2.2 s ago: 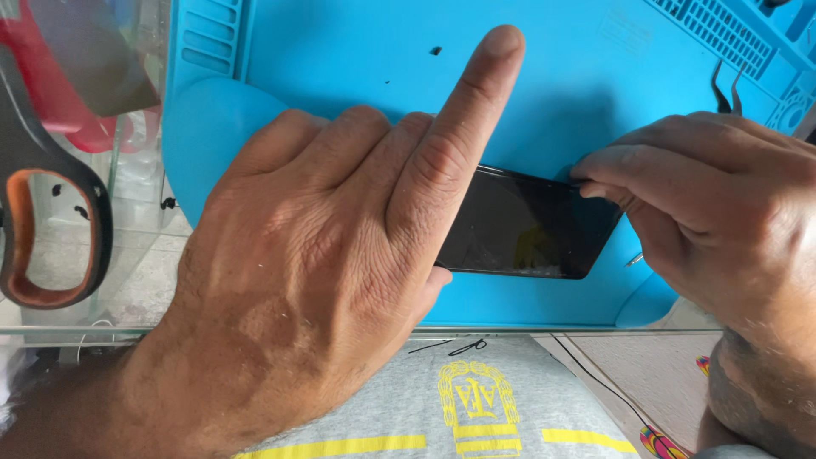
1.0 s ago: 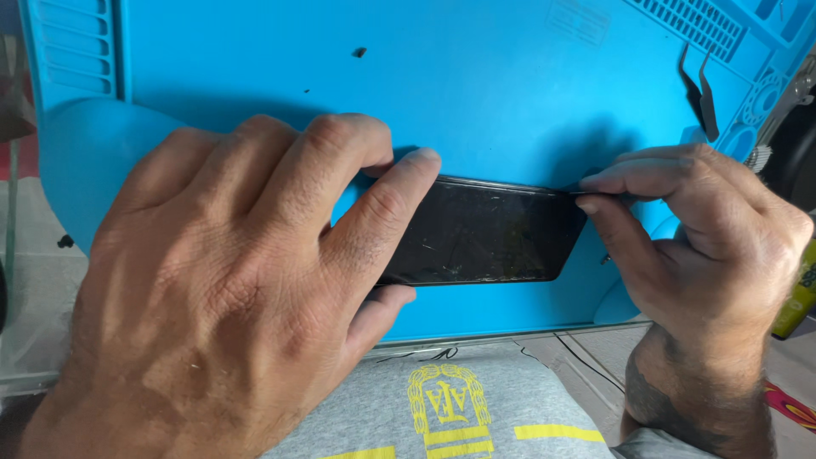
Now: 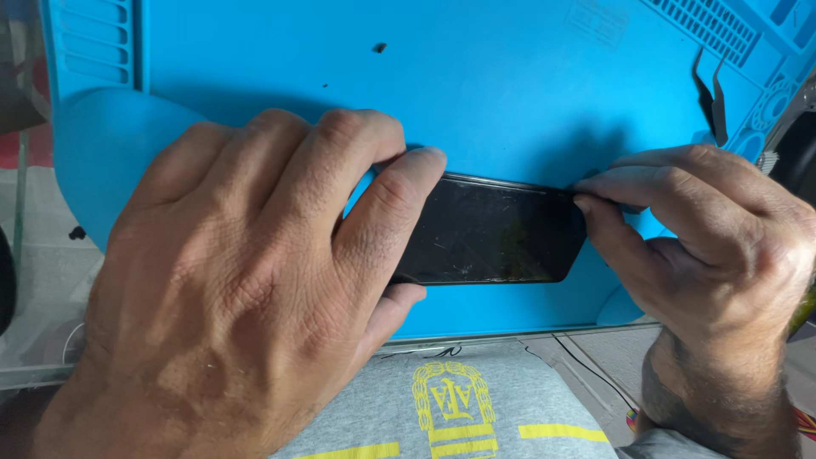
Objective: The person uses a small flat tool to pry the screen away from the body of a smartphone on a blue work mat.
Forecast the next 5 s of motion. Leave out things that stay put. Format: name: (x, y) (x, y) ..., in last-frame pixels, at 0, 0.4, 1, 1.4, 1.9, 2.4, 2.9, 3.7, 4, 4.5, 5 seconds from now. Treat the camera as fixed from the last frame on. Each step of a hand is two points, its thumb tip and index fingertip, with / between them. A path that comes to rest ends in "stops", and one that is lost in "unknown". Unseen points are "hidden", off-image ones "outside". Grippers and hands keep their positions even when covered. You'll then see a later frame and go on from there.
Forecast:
black smartphone: (464, 228) (466, 228) (463, 231) (459, 235) (453, 237) (442, 238) (443, 239) (470, 227) stops
small flat dark pry tool: (576, 191) (569, 188) (558, 186) (555, 188) (538, 185) (508, 179) (514, 177) (603, 192) (594, 189) (595, 189) (582, 189)
left hand: (410, 300)/(417, 158) (419, 300)/(424, 154) (401, 228)/(414, 166) (401, 183)/(408, 170) (424, 197)/(411, 164) (410, 196)/(398, 170) (394, 180)/(389, 185) (405, 275)/(418, 160) stops
right hand: (580, 177)/(590, 188) (571, 176)/(583, 182) (568, 170)/(570, 181) (557, 175)/(568, 183) (540, 167)/(550, 182) (503, 168)/(522, 173) (525, 165)/(521, 163) (600, 173)/(618, 180) (599, 165)/(615, 185) (599, 166)/(613, 184) (583, 170)/(593, 181)

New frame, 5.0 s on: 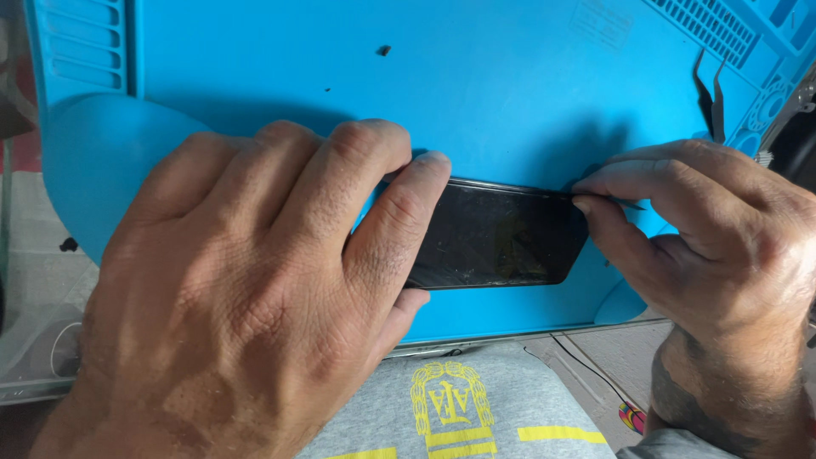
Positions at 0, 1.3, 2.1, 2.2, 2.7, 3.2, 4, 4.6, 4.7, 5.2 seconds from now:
black smartphone: (468, 233) (457, 235) (451, 238) (450, 240) (442, 244) (441, 248) (441, 241) (448, 232) (452, 233) (505, 187)
small flat dark pry tool: (576, 193) (556, 193) (526, 188) (521, 188) (496, 185) (471, 182) (494, 172) (587, 133) (641, 175) (617, 346)
left hand: (405, 286)/(419, 167) (402, 198)/(415, 173) (400, 208)/(401, 186) (399, 202)/(400, 180) (401, 201)/(396, 179) (403, 202)/(391, 181) (398, 194)/(393, 176) (400, 187)/(405, 160) (404, 178)/(398, 172) (430, 258)/(504, 96)
right hand: (577, 174)/(588, 185) (559, 175)/(572, 188) (529, 160)/(538, 183) (524, 161)/(533, 184) (493, 166)/(512, 178) (474, 156)/(495, 177) (502, 169)/(499, 147) (593, 143)/(589, 121) (655, 192)/(645, 165) (630, 344)/(608, 340)

